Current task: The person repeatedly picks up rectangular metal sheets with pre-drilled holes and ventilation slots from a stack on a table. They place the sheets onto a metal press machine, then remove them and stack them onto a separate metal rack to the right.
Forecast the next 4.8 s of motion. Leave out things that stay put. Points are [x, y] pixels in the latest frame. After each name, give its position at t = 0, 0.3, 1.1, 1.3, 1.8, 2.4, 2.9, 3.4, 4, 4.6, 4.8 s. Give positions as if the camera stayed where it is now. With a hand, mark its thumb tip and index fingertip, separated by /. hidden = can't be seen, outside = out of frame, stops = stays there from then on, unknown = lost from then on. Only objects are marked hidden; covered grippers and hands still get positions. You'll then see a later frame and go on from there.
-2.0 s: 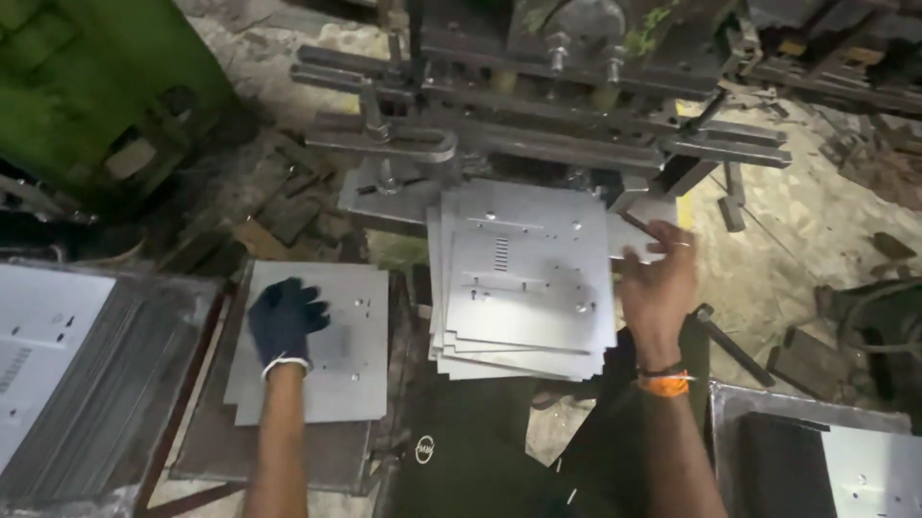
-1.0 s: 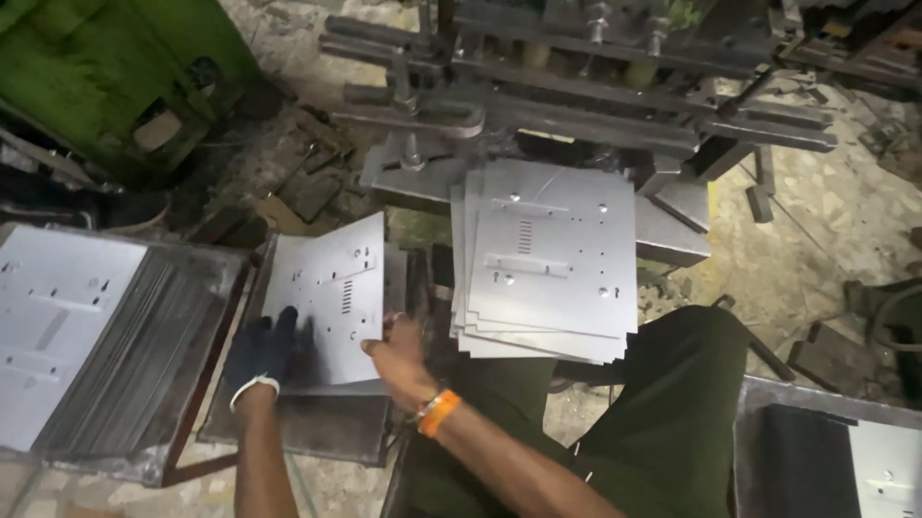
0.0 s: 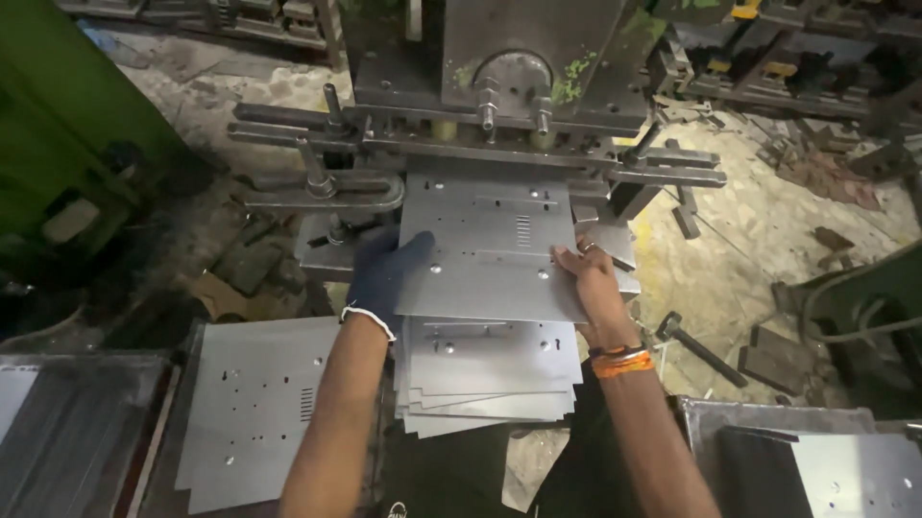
perforated metal sheet: [487, 245] [489, 242] [440, 374] [499, 372] [508, 246] [497, 243] [483, 291] stops
perforated metal sheet: [267, 414] [267, 414] [267, 414] [267, 414] [267, 414] [267, 414] [267, 414] [268, 408] [270, 395] [500, 245] [496, 243]
left hand: [428, 239]/[431, 233] [426, 237]/[428, 236] [415, 315]/[462, 306] [450, 355]/[475, 325] [446, 222]/[462, 213] [432, 212]/[435, 206] [401, 246]/[397, 240] [237, 416]/[208, 435] [221, 415]/[186, 417] [437, 238]/[442, 235] [428, 228]/[431, 230]
right hand: [560, 249]/[561, 241] [561, 247]/[559, 237] [469, 293]/[464, 227] [479, 310]/[503, 243] [589, 244]/[587, 255] [564, 223]/[560, 229] [551, 251]/[566, 244] [315, 434]/[317, 429] [317, 422]/[325, 393] [571, 238]/[567, 246] [560, 233]/[566, 252]

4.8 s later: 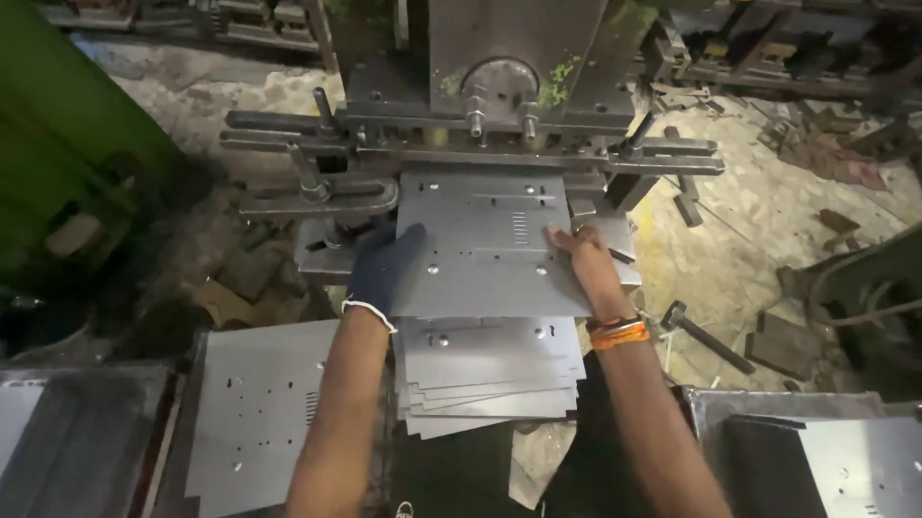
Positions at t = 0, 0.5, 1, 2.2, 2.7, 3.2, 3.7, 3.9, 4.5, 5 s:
perforated metal sheet: [487, 245] [490, 248] [493, 319] [487, 241] [476, 295] stops
perforated metal sheet: [267, 417] [267, 417] [267, 417] [267, 417] [267, 417] [274, 407] [257, 400] [308, 373] [496, 246] [487, 244]
left hand: [419, 232]/[423, 234] [407, 232]/[403, 224] [442, 348]/[452, 321] [418, 231]/[425, 229] [337, 291]/[329, 274] [230, 441]/[201, 454] [214, 431]/[193, 445] [256, 423]/[263, 411] [433, 235]/[438, 232] [420, 229]/[425, 225]
right hand: [552, 231]/[559, 250] [533, 231]/[561, 220] [485, 312]/[490, 253] [555, 234]/[570, 248] [554, 254]/[559, 226] [311, 449]/[327, 446] [302, 438]/[310, 419] [391, 434]/[381, 395] [565, 241]/[567, 246] [553, 235]/[555, 234]

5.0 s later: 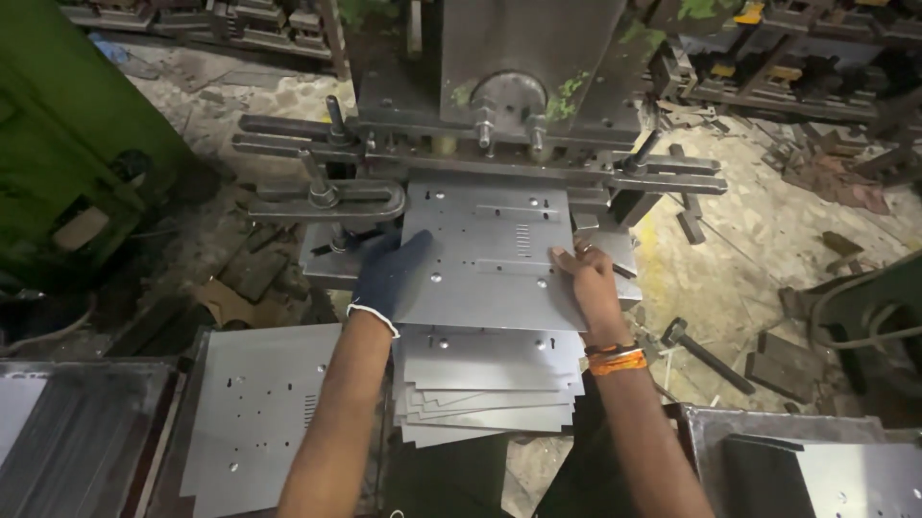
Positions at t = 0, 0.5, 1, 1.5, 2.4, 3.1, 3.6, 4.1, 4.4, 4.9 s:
perforated metal sheet: [490, 256] [486, 257] [494, 325] [505, 255] [496, 261] [499, 331] [504, 333] hidden hidden hidden
bunch of notched metal sheets: [487, 384] [487, 384] [487, 384] [487, 384] [487, 384] [487, 384] [501, 348] [536, 353] [557, 380] [593, 376]
left hand: [424, 238]/[429, 235] [409, 238]/[427, 234] [434, 334]/[450, 328] [446, 245]/[456, 238] [425, 229]/[430, 230] [448, 314]/[389, 287] [471, 326]/[395, 285] [502, 337]/[447, 273] [531, 338]/[496, 272] [546, 304]/[520, 301]
right hand: [557, 250]/[559, 249] [538, 250]/[563, 254] [470, 313]/[478, 253] [576, 244]/[572, 249] [560, 242]/[557, 243] [562, 318]/[566, 325] [559, 334]/[560, 336] [596, 345]/[575, 345] [615, 379]/[602, 368] [650, 384]/[655, 366]

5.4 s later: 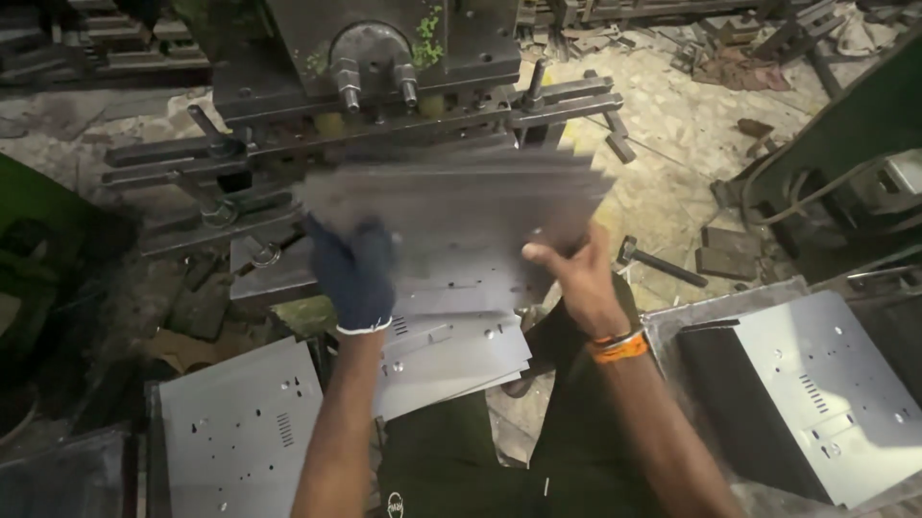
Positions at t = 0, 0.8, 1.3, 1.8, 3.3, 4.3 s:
bunch of notched metal sheets: [458, 223] [451, 271] [483, 276] [799, 388] [851, 396] [851, 396]
bunch of notched metal sheets: [447, 345] [447, 345] [447, 345] [447, 345] [447, 345] [440, 318]
left hand: [375, 227]/[326, 206] [367, 274]/[326, 251] [391, 287]/[383, 266] [734, 424]/[735, 377] [641, 323]/[649, 309] [372, 280]/[365, 286]
right hand: [535, 249]/[553, 215] [520, 268]/[534, 238] [557, 271]/[560, 275] [855, 358]/[856, 402] [707, 304]/[730, 283] [498, 301]/[493, 292]

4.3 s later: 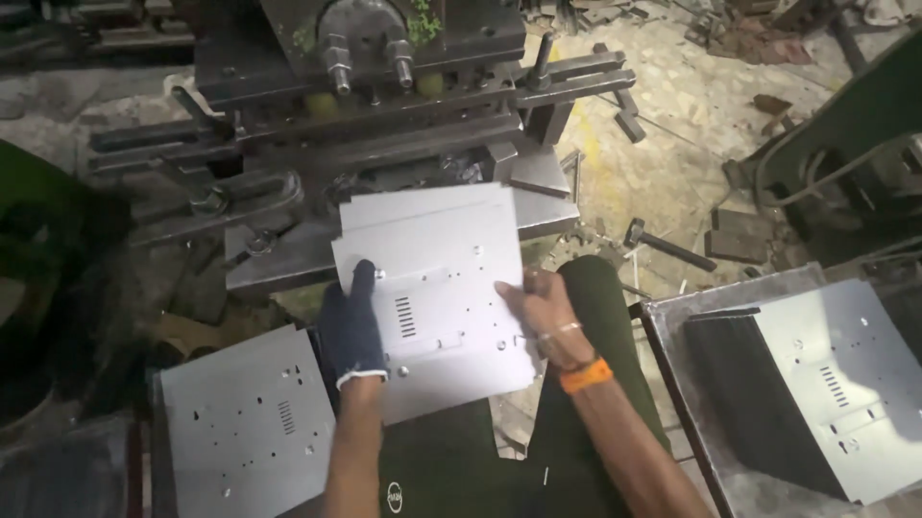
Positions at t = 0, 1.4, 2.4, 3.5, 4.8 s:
bunch of notched metal sheets: [435, 302] [534, 161] [842, 363] [859, 367] [793, 377]
left hand: [366, 262]/[360, 268] [467, 156]/[451, 151] [795, 393]/[794, 385] [856, 415]/[905, 419] [546, 289]/[561, 280]
right hand: [496, 285]/[491, 275] [592, 178]/[602, 189] [862, 339]/[889, 343] [868, 324]/[880, 346] [592, 264]/[596, 251]

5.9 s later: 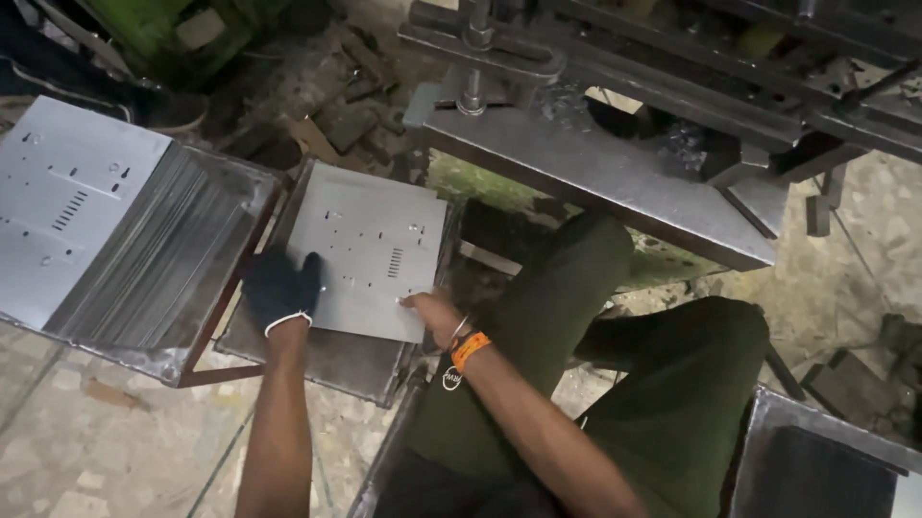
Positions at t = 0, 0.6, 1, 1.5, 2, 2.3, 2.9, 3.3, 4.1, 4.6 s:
bunch of perforated metal sheets: [65, 201] [65, 201] [65, 201] [65, 201] [65, 201] [65, 201] [39, 198] [53, 208] [57, 216] [73, 258]
left hand: [317, 257]/[278, 253] [327, 247]/[304, 258] [336, 322]/[331, 328] [345, 310]/[357, 298] [310, 302]/[315, 296] [213, 278]/[237, 291] [5, 229]/outside outside outside [4, 332]/outside
right hand: [404, 301]/[403, 292] [401, 290]/[395, 288] [412, 257]/[434, 211] [402, 225]/[420, 183] [389, 243]/[393, 209] [286, 309]/[292, 286] [140, 364]/[58, 292] [179, 372]/[109, 310] [122, 316]/[164, 265] [162, 260]/[176, 247]

